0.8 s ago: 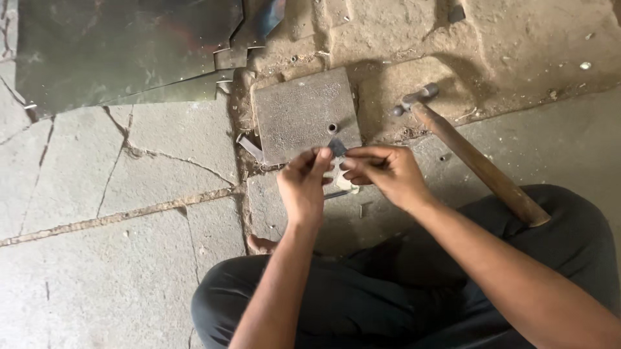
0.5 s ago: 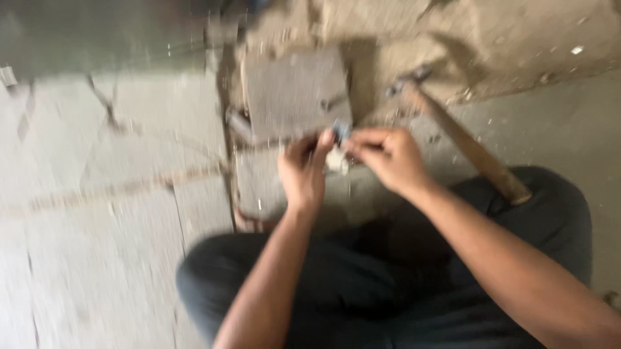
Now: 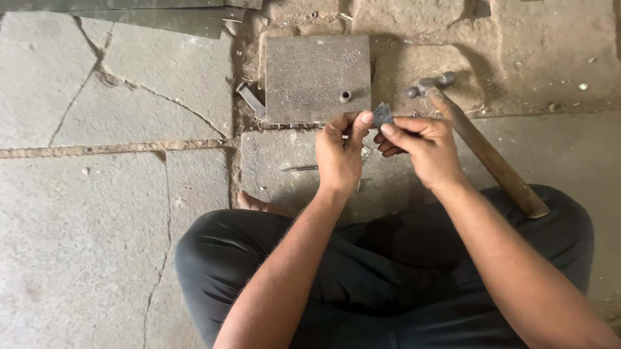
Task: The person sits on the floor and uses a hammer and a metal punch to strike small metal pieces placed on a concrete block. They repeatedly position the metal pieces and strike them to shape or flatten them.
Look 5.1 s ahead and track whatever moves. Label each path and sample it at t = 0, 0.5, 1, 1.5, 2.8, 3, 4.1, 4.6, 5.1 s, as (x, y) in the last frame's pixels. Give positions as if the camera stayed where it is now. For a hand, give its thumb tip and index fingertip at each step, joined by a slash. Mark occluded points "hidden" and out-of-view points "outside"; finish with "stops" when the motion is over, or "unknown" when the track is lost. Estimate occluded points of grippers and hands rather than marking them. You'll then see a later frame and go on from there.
ball-peen hammer with wooden handle: (481, 147) (481, 147) (481, 147) (481, 147) (352, 115) (351, 124) (356, 124) (464, 142) (482, 149)
small dark sheet-metal piece: (381, 115) (378, 112) (374, 115) (364, 95) (301, 82) (307, 83) (299, 80) (352, 100) (392, 136)
left hand: (371, 115)/(371, 118) (369, 113)/(365, 115) (359, 111)/(357, 119) (355, 102)/(358, 108) (298, 91)/(296, 81) (299, 90)/(297, 83) (295, 87)/(291, 83) (346, 106)/(343, 102) (373, 122)/(369, 119)
right hand: (387, 129)/(380, 124) (388, 121)/(385, 111) (382, 128)/(381, 123) (392, 131)/(391, 116) (351, 120)/(350, 133) (349, 125)/(350, 139) (353, 126)/(363, 141) (439, 138)/(451, 123) (409, 132)/(403, 137)

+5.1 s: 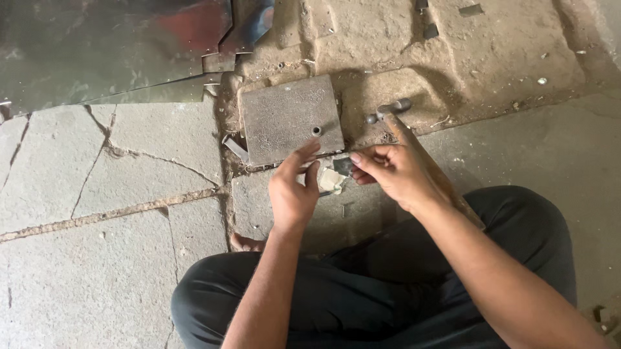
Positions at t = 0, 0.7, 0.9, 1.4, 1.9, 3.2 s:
ball-peen hammer with wooden handle: (430, 165) (428, 166) (433, 168) (429, 138) (395, 135) (398, 138)
small dark sheet-metal piece: (343, 166) (312, 133) stops
left hand: (319, 157)/(316, 154) (317, 133)/(314, 126) (322, 130)/(315, 124) (328, 142)/(315, 125) stops
right hand: (357, 160)/(355, 164) (394, 148)/(405, 135) (381, 152)/(395, 132) (399, 143)/(414, 148) (377, 130)/(398, 150) (377, 140)/(406, 150)

